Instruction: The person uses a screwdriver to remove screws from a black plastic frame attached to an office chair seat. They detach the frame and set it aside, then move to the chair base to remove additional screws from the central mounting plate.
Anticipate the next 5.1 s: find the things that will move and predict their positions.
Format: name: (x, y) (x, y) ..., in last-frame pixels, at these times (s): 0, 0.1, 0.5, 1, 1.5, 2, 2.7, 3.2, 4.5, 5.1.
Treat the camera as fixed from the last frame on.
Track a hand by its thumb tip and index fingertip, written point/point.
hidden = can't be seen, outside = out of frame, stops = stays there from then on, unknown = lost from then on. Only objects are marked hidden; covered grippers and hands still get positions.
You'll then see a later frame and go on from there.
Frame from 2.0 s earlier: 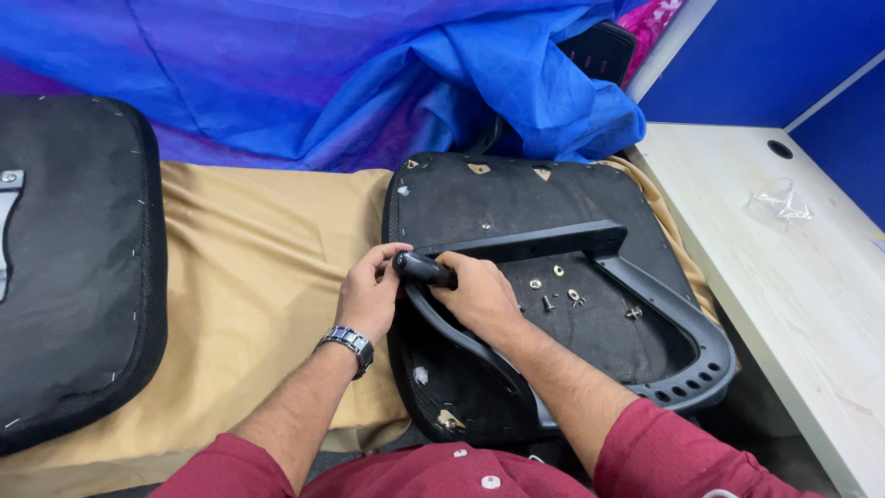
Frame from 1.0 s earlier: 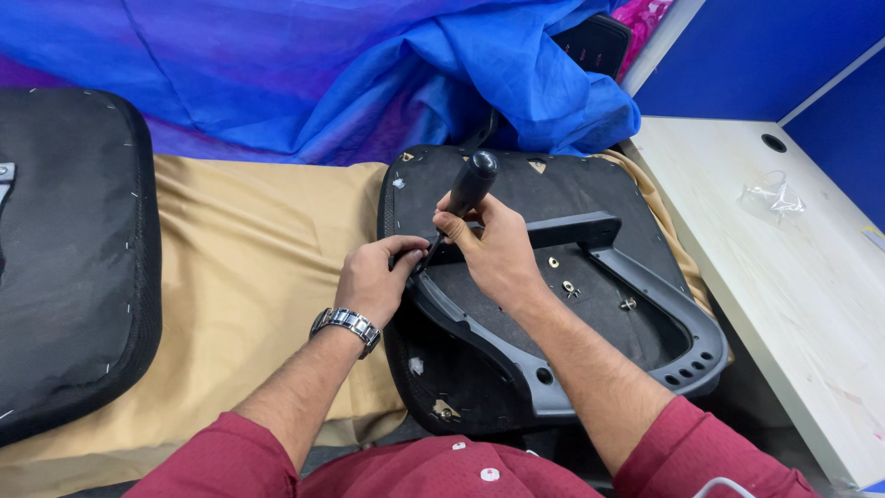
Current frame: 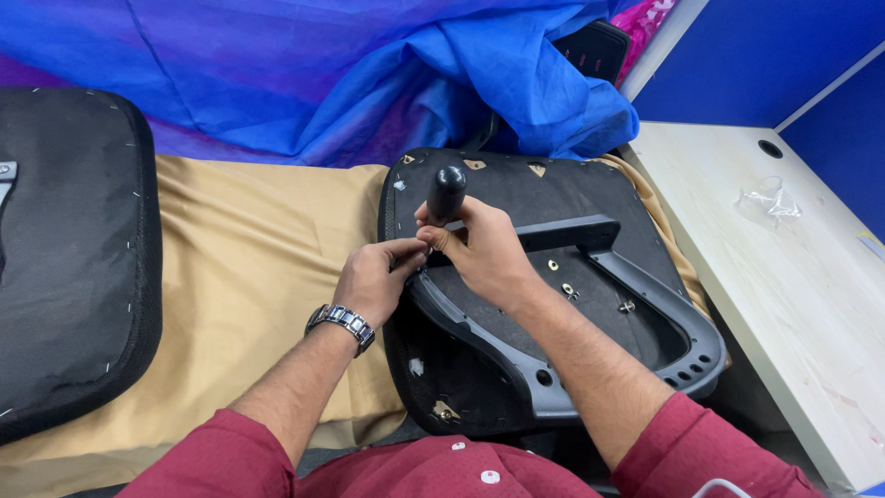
black-handled screwdriver: (441, 210) (437, 209) (432, 202) (465, 228) (440, 267) (433, 264) (427, 259) (433, 262) (611, 315) (602, 307)
black plastic armrest frame: (574, 387) (570, 387) (582, 391) (579, 392) (647, 391) (647, 387) (646, 383) (640, 384) (606, 385) (608, 394)
left hand: (422, 257)/(423, 243) (423, 257)/(429, 246) (428, 260)/(425, 250) (412, 252)/(413, 238) (405, 250)/(407, 238) (400, 250)/(403, 240) (399, 250)/(399, 241) (400, 253)/(401, 242) (499, 293)/(491, 293) (501, 292)/(494, 292)
right hand: (417, 231)/(422, 215) (415, 232)/(415, 207) (418, 229)/(416, 190) (448, 242)/(450, 235) (427, 280)/(432, 266) (425, 275)/(431, 265) (426, 270)/(436, 270) (426, 276)/(434, 267) (583, 294)/(582, 306) (576, 291)/(575, 303)

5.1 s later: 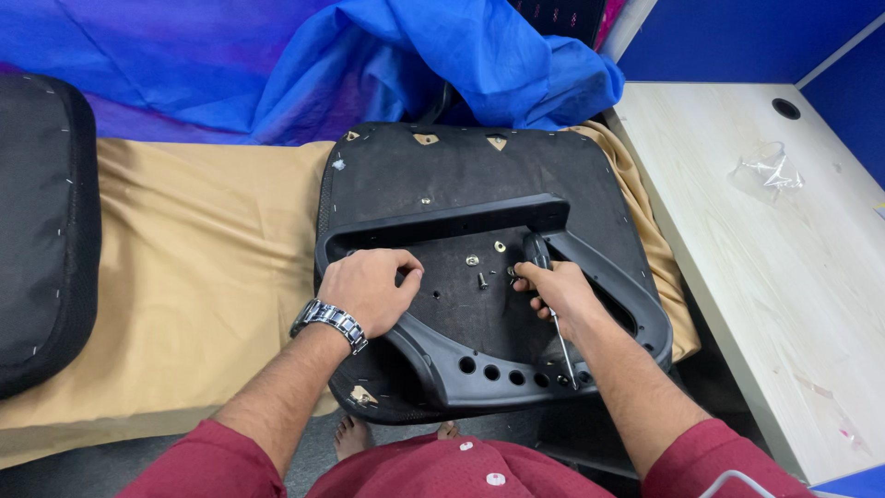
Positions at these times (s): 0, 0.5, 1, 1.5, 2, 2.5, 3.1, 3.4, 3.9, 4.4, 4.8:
black-handled screwdriver: (546, 288) (555, 292) (584, 318) (597, 321) (652, 377) (651, 371) (555, 328) (506, 324) (491, 312) (521, 307) (609, 311)
black plastic armrest frame: (527, 382) (534, 382) (519, 376) (519, 372) (534, 367) (557, 362) (523, 300) (512, 277) (501, 267) (472, 215) (475, 230)
curved silver trim strip: hidden hidden hidden hidden hidden hidden hidden hidden hidden (494, 289) (566, 315)
left hand: (417, 273)/(417, 272) (405, 267)/(413, 261) (327, 273)/(300, 235) (330, 279)/(294, 239) (368, 278)/(370, 240) (499, 416)/(501, 344) (454, 365)/(460, 294) (442, 351)/(436, 280) (429, 340)/(429, 276) (407, 308)/(392, 233) (404, 314)/(396, 241)
right hand: (519, 270)/(520, 283) (538, 251)/(529, 274) (552, 301)/(552, 307) (563, 307)/(564, 303) (661, 339)/(652, 338) (682, 331)/(656, 332) (605, 288)/(561, 269) (536, 259)/(516, 239) (500, 258)/(500, 244) (516, 276)/(514, 263) (601, 282)/(598, 273)

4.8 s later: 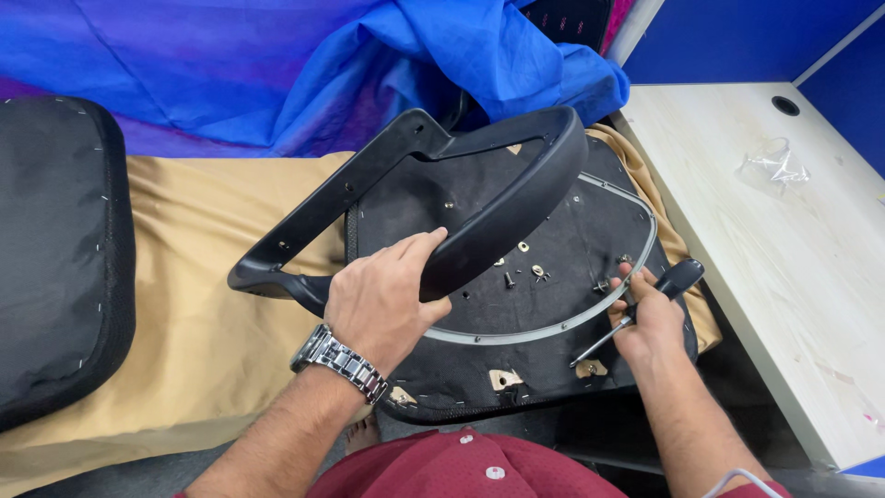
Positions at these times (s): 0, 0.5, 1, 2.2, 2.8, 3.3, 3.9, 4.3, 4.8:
black-handled screwdriver: (647, 302) (653, 311) (606, 290) (499, 275) (466, 262) (198, 342) outside outside outside
black plastic armrest frame: (505, 224) (501, 221) (503, 117) (281, 289) (274, 301) (211, 341) stops
curved silver trim strip: (602, 307) (610, 309) (340, 407) stops
left hand: (447, 303)/(438, 231) (446, 305)/(437, 231) (455, 228)/(435, 152) (293, 294)/(299, 299) (292, 341)/(319, 358) outside outside outside outside
right hand: (638, 273)/(633, 264) (640, 287)/(642, 289) (578, 278)/(575, 258) (469, 250)/(474, 250) (431, 232)/(438, 237) (160, 314)/(170, 348) outside outside outside

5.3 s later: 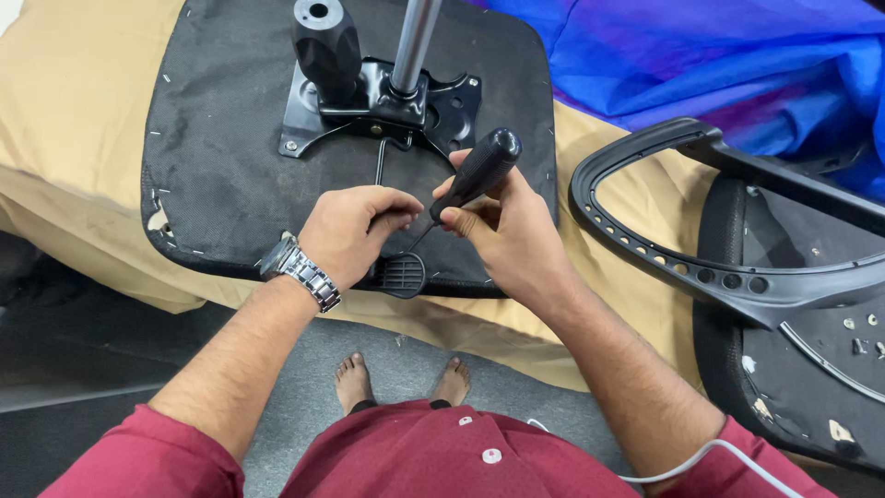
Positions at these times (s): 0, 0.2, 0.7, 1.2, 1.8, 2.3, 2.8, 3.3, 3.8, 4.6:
black-handled screwdriver: (467, 183) (467, 181) (437, 189) (425, 191) (432, 183) (428, 184) (431, 178) (437, 177) (435, 173) (446, 177)
left hand: (406, 215)/(415, 205) (405, 214)/(415, 202) (415, 235)/(415, 222) (410, 236)/(396, 222) (420, 244)/(410, 225) (419, 242)/(417, 212) (429, 243)/(427, 236) (418, 244)/(413, 231) (424, 240)/(426, 229) (426, 241)/(428, 233)
right hand: (447, 214)/(456, 161) (447, 213)/(455, 158) (414, 232)/(417, 184) (407, 243)/(407, 181) (406, 228)/(414, 193) (402, 225)/(406, 185) (408, 220)/(405, 165) (405, 213)/(418, 173) (408, 215)/(415, 175) (410, 217)/(424, 171)

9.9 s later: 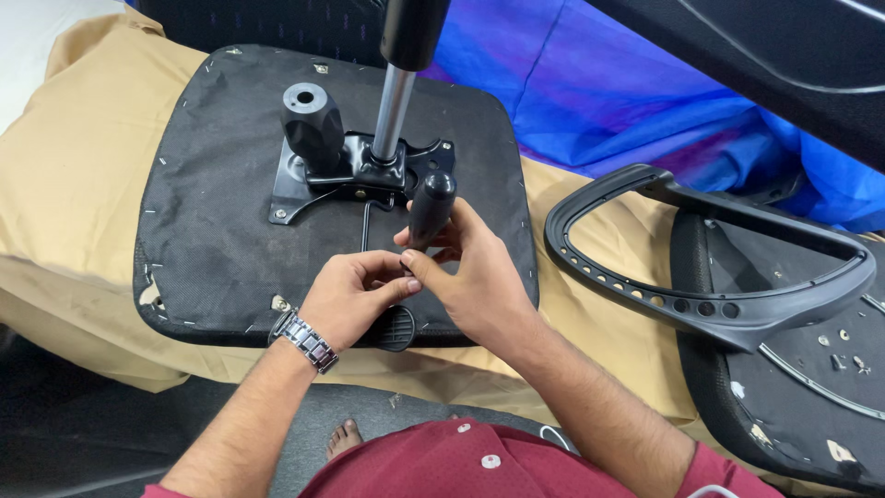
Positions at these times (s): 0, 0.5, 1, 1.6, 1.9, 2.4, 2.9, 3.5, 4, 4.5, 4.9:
right hand: (404, 254)/(411, 217) (412, 256)/(414, 206) (407, 257)/(410, 203) (396, 264)/(412, 221) (399, 259)/(401, 220) (405, 258)/(408, 206) (391, 264)/(404, 215) (401, 267)/(407, 231) (400, 256)/(403, 212) (409, 255)/(414, 197) (406, 255)/(415, 191)

